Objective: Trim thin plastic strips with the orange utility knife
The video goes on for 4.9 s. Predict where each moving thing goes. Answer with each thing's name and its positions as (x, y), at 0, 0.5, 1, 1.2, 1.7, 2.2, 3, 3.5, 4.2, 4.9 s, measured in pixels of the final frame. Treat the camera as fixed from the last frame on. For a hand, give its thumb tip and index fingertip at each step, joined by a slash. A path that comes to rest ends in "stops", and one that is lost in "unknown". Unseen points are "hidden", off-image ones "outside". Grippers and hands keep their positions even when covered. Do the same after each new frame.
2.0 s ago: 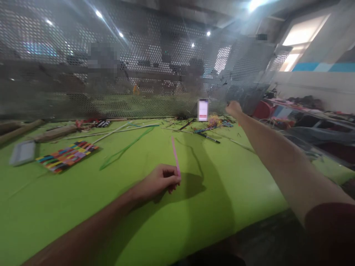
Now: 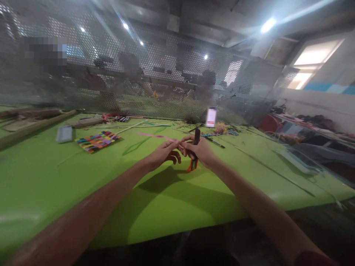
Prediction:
orange and black utility knife: (195, 149) (198, 147) (194, 154) (195, 154) (198, 154) (190, 163) (187, 163) stops
thin pink plastic strip: (162, 137) (151, 138) (165, 142) (171, 144) (162, 140) (167, 141) (179, 141) (184, 140) stops
left hand: (181, 141)/(183, 151) (183, 145)/(184, 149) (184, 156)/(184, 160) (187, 154)/(187, 161) (187, 155)/(187, 157) (189, 160)/(187, 161) (189, 160)/(187, 166) (190, 159)/(189, 162) stops
right hand: (179, 143)/(181, 144) (184, 150)/(189, 154) (185, 156)/(185, 159) (186, 155)/(188, 160) (192, 156)/(204, 158) (189, 159)/(190, 164) (188, 161)/(187, 165) stops

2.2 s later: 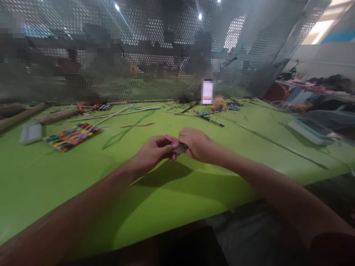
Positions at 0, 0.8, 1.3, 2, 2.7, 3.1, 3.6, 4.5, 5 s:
thin pink plastic strip: (150, 126) (166, 124) (171, 121) (171, 123) stops

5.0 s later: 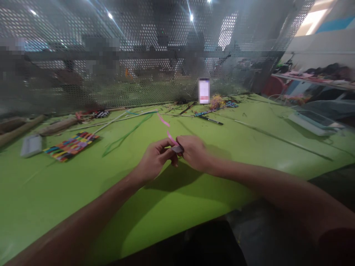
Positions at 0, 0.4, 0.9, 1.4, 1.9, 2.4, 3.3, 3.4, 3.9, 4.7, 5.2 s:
orange and black utility knife: (180, 148) (180, 148) (186, 141) (187, 140) (186, 141) (186, 147) (207, 122) (210, 119) (234, 95) (235, 70) (191, 132)
thin pink plastic strip: (168, 128) (167, 127) (165, 130) (166, 130) (166, 130) (165, 132) (191, 151) (194, 163) (182, 145) (180, 142) (176, 135)
left hand: (184, 147)/(182, 152) (182, 147)/(182, 152) (177, 142)/(175, 149) (177, 142)/(175, 151) (179, 143)/(175, 153) (179, 146)/(175, 153) (192, 199)/(189, 202) (195, 204)/(191, 208) (188, 171)/(182, 174) (186, 165)/(183, 172) (184, 150)/(182, 158)
right hand: (179, 148)/(180, 152) (180, 148)/(181, 153) (178, 143)/(177, 145) (179, 143)/(177, 145) (179, 144)/(179, 147) (179, 149)/(181, 148) (194, 123)/(195, 124) (199, 117)/(200, 118) (225, 95)/(228, 98) (230, 64)/(234, 72) (177, 136)/(188, 145)

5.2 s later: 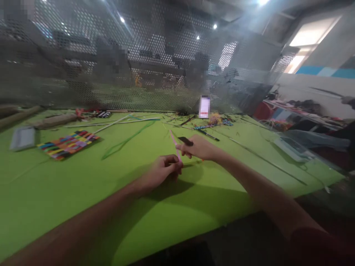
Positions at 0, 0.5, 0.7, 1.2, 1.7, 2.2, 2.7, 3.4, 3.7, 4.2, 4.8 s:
orange and black utility knife: (191, 146) (187, 147) (190, 146) (193, 144) (197, 146) (196, 144) (189, 148) (192, 152) (193, 151) (190, 147) (183, 161)
thin pink plastic strip: (177, 146) (170, 128) (174, 133) (182, 147) (184, 146) (183, 137) (178, 139) (180, 153) (181, 151) (174, 139) (167, 142)
left hand: (183, 162)/(180, 169) (185, 175)/(180, 179) (182, 182)/(180, 184) (178, 185)/(176, 187) (178, 183)/(175, 185) (186, 177)/(187, 170) (187, 170)/(183, 173) (183, 173)/(181, 176) (185, 175)/(182, 180) (186, 177)/(185, 176) (179, 158)/(177, 161)
right hand: (177, 148)/(186, 158) (177, 151)/(181, 154) (178, 146)/(186, 151) (181, 143)/(187, 148) (182, 142)/(188, 144) (182, 142)/(185, 145) (178, 146)/(182, 152) (178, 150)/(185, 152) (179, 147)/(186, 151) (178, 144)/(183, 147) (182, 160)/(183, 163)

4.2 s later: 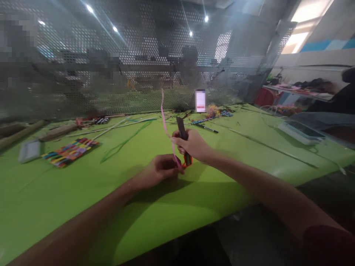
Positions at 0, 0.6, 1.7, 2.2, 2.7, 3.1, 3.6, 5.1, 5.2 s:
orange and black utility knife: (184, 140) (181, 156) (177, 158) stops
thin pink plastic strip: (168, 134) (160, 138) (161, 141) (159, 139) (159, 136) (158, 133) (159, 132) (158, 130) (157, 129)
left hand: (183, 172)/(183, 171) (173, 152)/(172, 156) (174, 154)/(173, 156) (175, 155)/(174, 156) (175, 156)/(175, 157) (176, 157)/(177, 157) stops
right hand: (172, 139)/(177, 141) (180, 155)/(181, 158) (172, 155)/(176, 161) (172, 154)/(177, 161) (171, 155)/(175, 162) (172, 156)/(173, 163) (173, 156)/(175, 161) stops

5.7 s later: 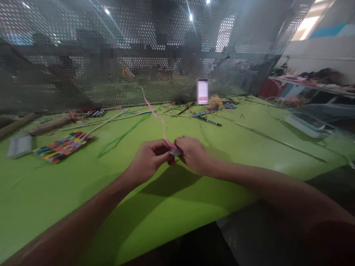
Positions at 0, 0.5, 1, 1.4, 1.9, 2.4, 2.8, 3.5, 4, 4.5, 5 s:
orange and black utility knife: (179, 151) (178, 151) (185, 141) (184, 146) (185, 121) (199, 96) (212, 93) (231, 88) (196, 122) (182, 110) (172, 122)
thin pink plastic strip: (157, 117) (158, 119) (160, 132) (164, 136) (169, 128) (188, 149) (187, 155) (176, 139) (171, 138) (168, 116) (136, 122)
left hand: (183, 153)/(179, 155) (183, 154)/(179, 156) (174, 147)/(173, 150) (177, 152)/(174, 155) (183, 167)/(179, 169) (190, 204)/(189, 198) (188, 189)/(184, 186) (183, 161)/(179, 163) (177, 156)/(175, 155) (169, 153)/(168, 154) unknown
right hand: (175, 149)/(178, 155) (175, 151)/(179, 156) (176, 143)/(176, 145) (174, 149)/(180, 150) (174, 124)/(178, 124) (184, 100)/(182, 98) unknown

